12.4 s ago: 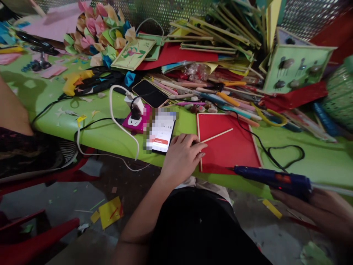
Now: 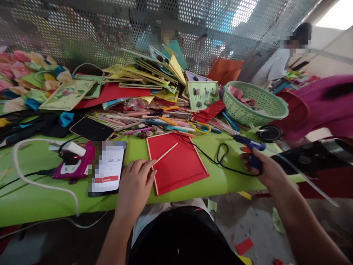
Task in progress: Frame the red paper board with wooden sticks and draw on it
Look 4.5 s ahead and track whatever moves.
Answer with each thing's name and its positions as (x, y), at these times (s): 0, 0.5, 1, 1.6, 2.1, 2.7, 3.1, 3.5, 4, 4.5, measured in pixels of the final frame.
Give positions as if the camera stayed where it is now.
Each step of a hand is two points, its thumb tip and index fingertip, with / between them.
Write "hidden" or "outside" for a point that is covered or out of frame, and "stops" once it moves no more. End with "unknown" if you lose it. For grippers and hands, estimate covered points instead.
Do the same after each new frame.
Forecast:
blue hot glue gun: (253, 148) (238, 150) stops
thin wooden stick: (164, 155) (172, 158) (185, 176) (177, 187) (177, 186) (179, 184) (184, 180) stops
left hand: (152, 170)/(156, 161) (155, 168)/(156, 170) (176, 178)/(175, 181) (152, 193)/(156, 189) (157, 192)/(160, 189) (157, 194)/(164, 188) stops
right hand: (252, 148)/(242, 157) (247, 156)/(245, 154) (200, 173)/(193, 173) (202, 181)/(195, 181) (201, 180)/(194, 182) (200, 176)/(193, 180) (219, 173)/(212, 172) (216, 176)/(208, 172) (214, 179)/(204, 173) (213, 180)/(204, 173)

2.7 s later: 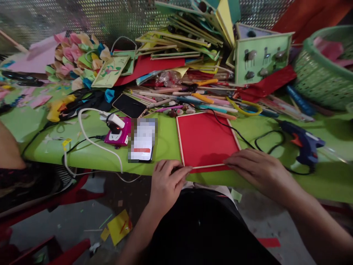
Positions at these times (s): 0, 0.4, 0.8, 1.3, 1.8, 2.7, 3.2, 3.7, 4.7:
thin wooden stick: (208, 166) (215, 164) (217, 164) (215, 165) (214, 164) (207, 166) stops
left hand: (183, 170)/(192, 166) (184, 170)/(191, 166) (183, 169)/(191, 166) (183, 169)/(192, 166) (183, 169)/(192, 166) (185, 174)/(189, 167) (186, 173)/(190, 168) (183, 172)/(189, 168) (182, 173)/(186, 172)
right hand: (236, 163)/(226, 165) (265, 165)/(254, 161) (258, 168)/(247, 161) (253, 170)/(241, 161) (251, 171)/(241, 161) (226, 174)/(222, 161) (225, 175)/(219, 162) (225, 172)/(225, 157) (236, 171)/(229, 164)

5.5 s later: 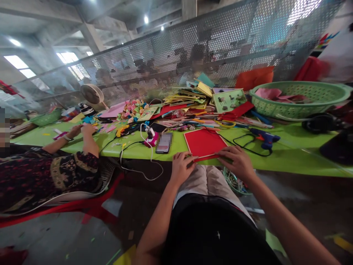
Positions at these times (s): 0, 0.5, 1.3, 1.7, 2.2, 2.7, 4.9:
thin wooden stick: (206, 157) (206, 157) (211, 155) (210, 155) (205, 157) (217, 154) (227, 159)
red paper board with stick frame: (205, 144) (205, 144) (205, 144) (205, 144) (205, 144) (205, 144) (211, 149)
left hand: (195, 163)/(198, 158) (195, 163)/(198, 158) (193, 163)/(195, 158) (193, 163)/(196, 158) (194, 163)/(194, 158) (195, 163)/(194, 158) (187, 146)/(185, 143)
right hand: (219, 157)/(215, 154) (218, 158)/(215, 154) (232, 151)/(227, 148) (228, 153)/(224, 153) (217, 160)/(212, 153) (203, 165)/(197, 159) (211, 132)/(211, 126)

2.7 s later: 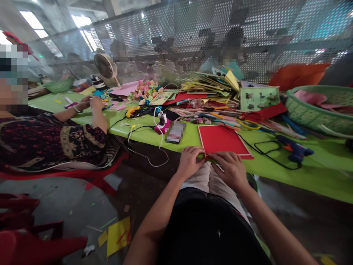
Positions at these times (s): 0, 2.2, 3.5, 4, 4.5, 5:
thin wooden stick: (234, 155) (241, 161) (243, 150) (242, 150) (242, 150) (241, 143)
left hand: (205, 159)/(205, 154) (200, 140)/(197, 135) (202, 136)/(201, 130) stops
right hand: (214, 162)/(209, 155) (229, 129)/(230, 123) (243, 151)/(241, 143) (241, 151)/(239, 144) (242, 152)/(240, 144) (208, 133)/(208, 127)

